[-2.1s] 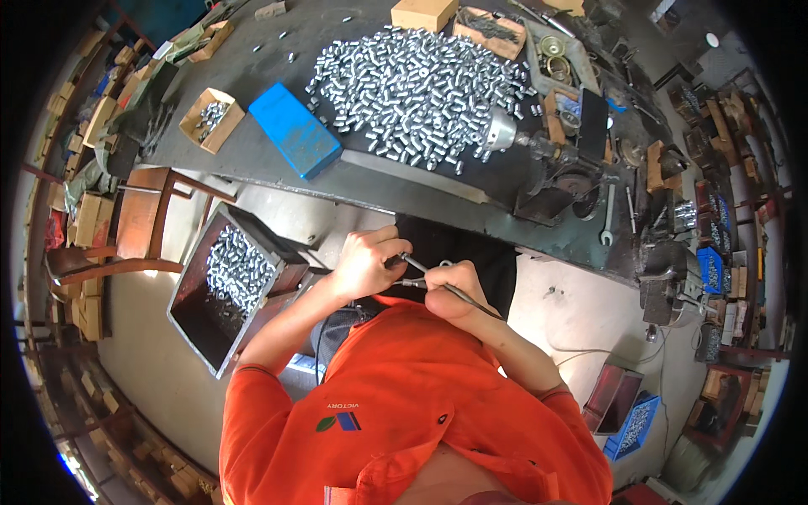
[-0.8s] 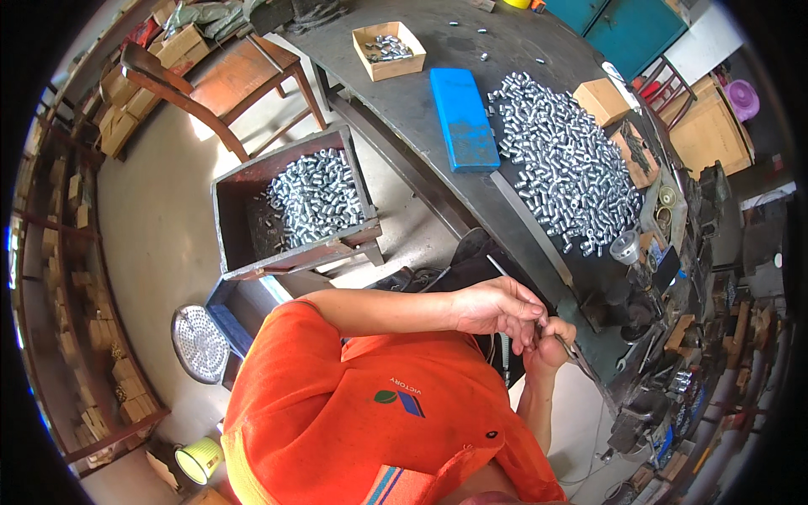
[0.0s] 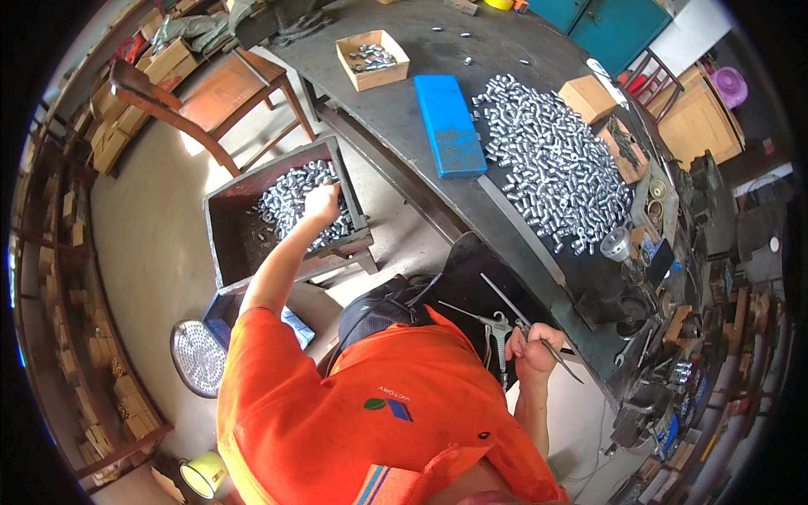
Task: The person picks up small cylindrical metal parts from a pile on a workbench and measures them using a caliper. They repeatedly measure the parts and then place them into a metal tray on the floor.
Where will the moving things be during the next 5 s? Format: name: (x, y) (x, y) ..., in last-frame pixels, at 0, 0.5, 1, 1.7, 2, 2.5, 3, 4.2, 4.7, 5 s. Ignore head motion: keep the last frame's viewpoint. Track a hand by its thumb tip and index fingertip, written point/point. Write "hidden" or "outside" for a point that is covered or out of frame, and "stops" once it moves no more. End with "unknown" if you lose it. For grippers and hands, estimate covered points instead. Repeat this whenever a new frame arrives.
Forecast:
long round metal file: (534, 331) (522, 332) (514, 330) (535, 355) (522, 347) (545, 354) (522, 359) (525, 360) (536, 357) (529, 358)
short metal plug gauge: (521, 327) (502, 327) (501, 317) (514, 353) (498, 343) (529, 338) (508, 346) hidden (523, 350) (514, 350)
small silver metal fitting: hidden (433, 231) (490, 308) (471, 266) (470, 274) (512, 243) hidden hidden hidden hidden
left hand: (332, 202)/(336, 192) (426, 225)/(435, 223) (490, 301)/(492, 303) (470, 272)/(478, 263) (472, 277)/(483, 270) (511, 249)/(517, 242) (628, 233)/(630, 230) (610, 492)/(627, 494) (309, 221)/(313, 212) (325, 222)/(318, 218)
right hand: (527, 342)/(536, 352) (506, 342)/(522, 352) (501, 335)/(514, 340) (520, 371)/(538, 376) (505, 360)/(523, 365) (530, 353)/(536, 363) (508, 358)/(519, 372) (511, 375)/(518, 391) (525, 358)/(530, 376) (514, 365)/(524, 377)

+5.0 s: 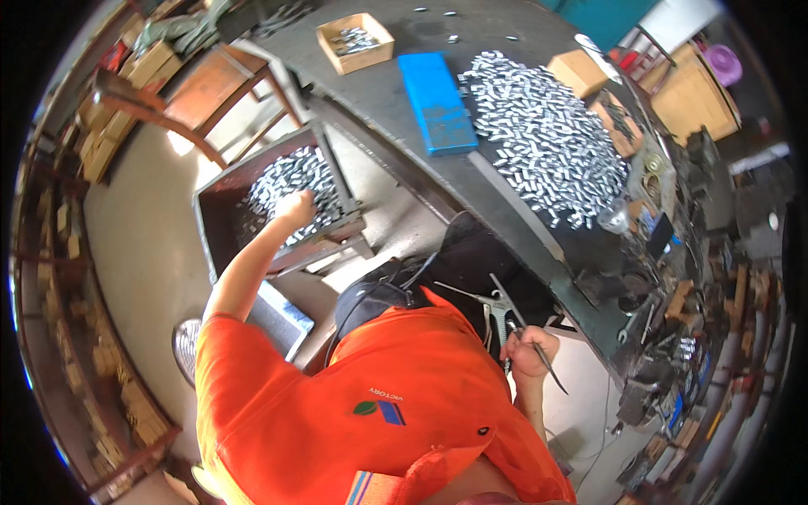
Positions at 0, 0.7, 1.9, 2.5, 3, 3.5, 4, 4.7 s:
long round metal file: (529, 336) (520, 341) (511, 317) (520, 347) (502, 331) (536, 340) (531, 333) (523, 332)
short metal plug gauge: (514, 328) (503, 331) (496, 298) (499, 347) (480, 316) (519, 330) (515, 327) (506, 325)
small silver metal fitting: hidden hidden (489, 289) (462, 259) (471, 278) (546, 134) hidden hidden
left hand: (315, 209)/(308, 206) (306, 195)/(305, 194) (488, 297)/(498, 288) (460, 264)/(469, 255) (468, 280)/(481, 272) (546, 147)/(552, 133) (323, 167)/(329, 153) (317, 205)/(312, 198)
right hand: (514, 343)/(525, 355) (501, 345)/(511, 353) (497, 316)/(508, 323) (508, 365)/(530, 366) (487, 334)/(503, 338) (525, 339)/(534, 353) (517, 339)/(526, 351) (506, 336)/(519, 346)

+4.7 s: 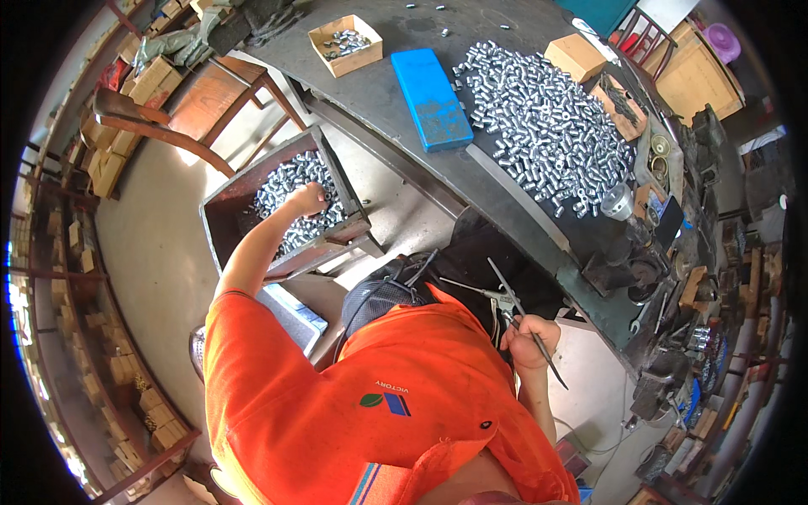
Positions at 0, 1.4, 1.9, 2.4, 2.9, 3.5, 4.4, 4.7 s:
long round metal file: (529, 327) (520, 313) (519, 312) (542, 337) (513, 304) (543, 332) (532, 325) (534, 325)
short metal plug gauge: (511, 321) (501, 293) (503, 291) (521, 337) (493, 289) (527, 323) (515, 319) (517, 319)
small silver metal fitting: hidden (485, 277) (495, 280) (473, 239) (496, 271) hidden hidden hidden
left hand: (323, 206)/(319, 200) (480, 267)/(487, 273) (493, 284)/(500, 279) (475, 243)/(483, 234) (492, 275)/(506, 266) (540, 115)/(534, 95) (322, 213)/(319, 208) (320, 208)/(321, 202)
right hand: (512, 331)/(525, 341) (507, 315)/(523, 320) (505, 307)/(518, 316) (524, 351)/(545, 360) (501, 307)/(513, 312) (531, 330)/(538, 348) (515, 329)/(527, 342) (519, 330)/(528, 344)

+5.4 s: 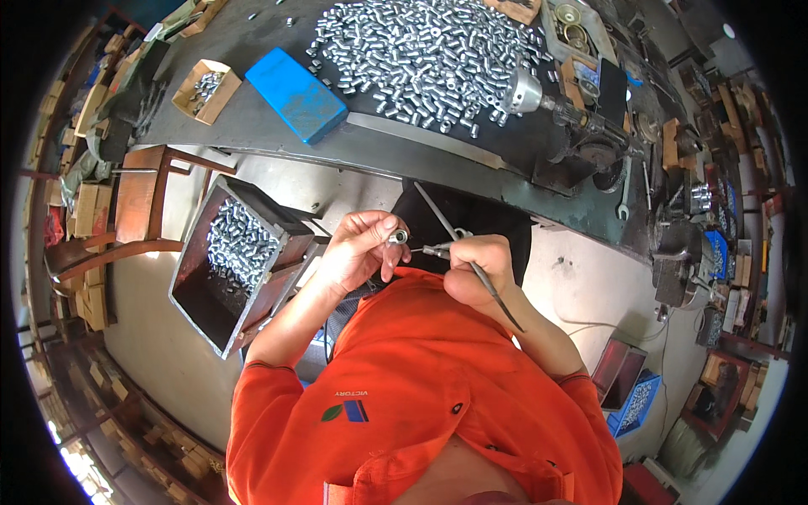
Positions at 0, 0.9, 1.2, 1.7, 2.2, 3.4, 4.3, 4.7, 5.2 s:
long round metal file: (470, 260) (491, 281) (481, 274) (523, 258) (511, 264) (494, 265) (478, 276) (479, 279) (468, 261)
short metal plug gauge: (438, 251) (466, 291) (455, 286) (498, 255) (489, 262) (475, 268) (452, 274) (446, 274) (452, 245)
small silver metal fitting: (398, 236) (384, 209) (394, 219) (421, 129) hidden hidden hidden hidden hidden
small silver metal fitting: hidden hidden hidden hidden hidden hidden hidden (326, 211) (434, 245)
left hand: (389, 220)/(403, 232) (389, 214)/(391, 203) (395, 220)/(401, 210) (426, 136)/(431, 122) (290, 142)/(285, 127) (268, 228)/(268, 226) (261, 225)/(260, 225) (311, 202)/(321, 198) (433, 248)/(434, 243)
right hand: (451, 271)/(474, 269) (482, 304)/(508, 301) (469, 296)/(498, 297) (508, 263)/(523, 278) (496, 266)/(512, 287) (483, 280)/(497, 286) (468, 288)/(484, 291) (458, 290)/(477, 291) (457, 273)/(474, 274)

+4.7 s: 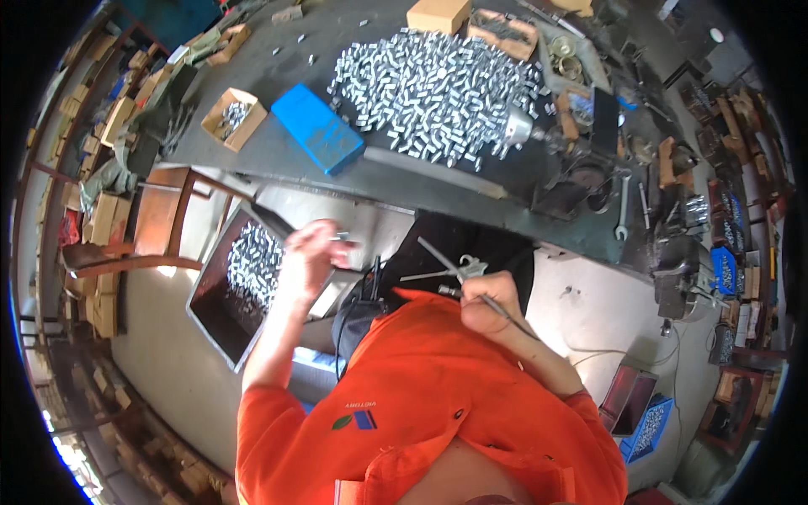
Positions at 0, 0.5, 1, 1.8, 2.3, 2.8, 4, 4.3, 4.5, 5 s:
long round metal file: (481, 295) (470, 279) (500, 279) (468, 285) (501, 292) (492, 286) (468, 282) (477, 280) (478, 277) (494, 274)
short metal plug gauge: (451, 292) (455, 265) (472, 275) (441, 281) (479, 291) (473, 288) (442, 277) (451, 269) (454, 270) (467, 269)
small silver metal fitting: (341, 236) (439, 266) (417, 246) (420, 245) hidden hidden hidden hidden hidden hidden
small silver metal fitting: hidden hidden hidden hidden hidden hidden (424, 275) (439, 269) (443, 268) (450, 262)
left hand: (328, 228)/(337, 225) (438, 268)/(439, 263) (424, 251)/(427, 243) (423, 251)/(424, 236) (404, 80)/(399, 67) (264, 256)/(264, 247) (423, 284)/(428, 268) (429, 275)/(440, 259) (439, 274)/(444, 258) (448, 269)/(451, 253)
right hand: (462, 306)/(480, 307) (461, 290)/(476, 290) (487, 289)/(506, 292) (456, 293)/(473, 293) (486, 297)/(504, 306) (480, 295)/(494, 303) (455, 295)/(473, 292) (466, 290)/(484, 287) (467, 284)/(484, 284) (482, 282)/(494, 284)

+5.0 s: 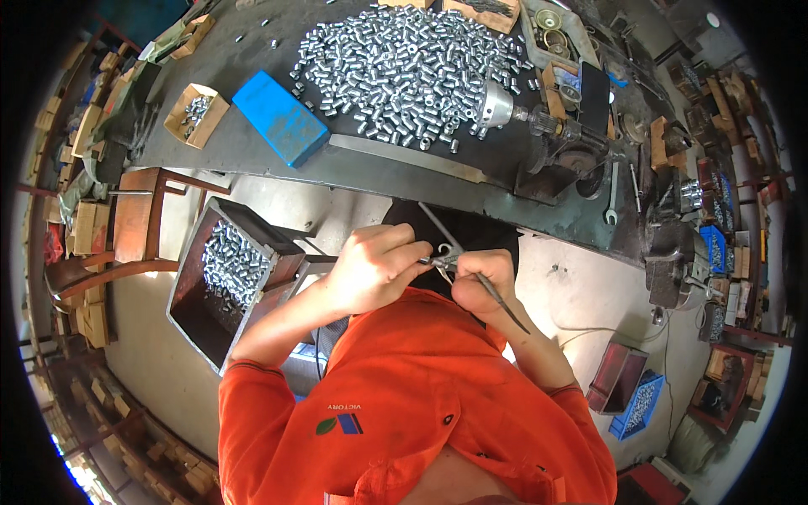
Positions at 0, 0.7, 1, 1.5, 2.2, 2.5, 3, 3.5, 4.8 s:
long round metal file: (475, 270) (472, 265) (475, 261) (479, 285) (512, 266) (499, 256) (480, 247) (449, 247) (456, 251)
short metal plug gauge: (446, 265) (448, 263) (451, 257) (459, 300) (485, 264) (469, 251) (460, 248) (426, 244) (436, 254)
small silver metal fitting: (425, 260) (435, 256) (434, 251) (381, 214) (378, 73) hidden hidden hidden hidden
left hand: (423, 267)/(426, 250) (435, 255)/(440, 252) (439, 263)/(443, 252) (384, 219)/(387, 205) (391, 91)/(392, 72) (441, 194)/(450, 188) (427, 222)/(449, 228) (399, 225)/(414, 235) (248, 237)/(239, 227)
right hand: (462, 279)/(475, 282) (456, 274)/(471, 280) (459, 271)/(474, 280) (469, 316)/(502, 313) (494, 271)/(510, 289) (480, 266)/(496, 277) (467, 259)/(486, 272) (432, 260)/(462, 266) (449, 266)/(464, 272)

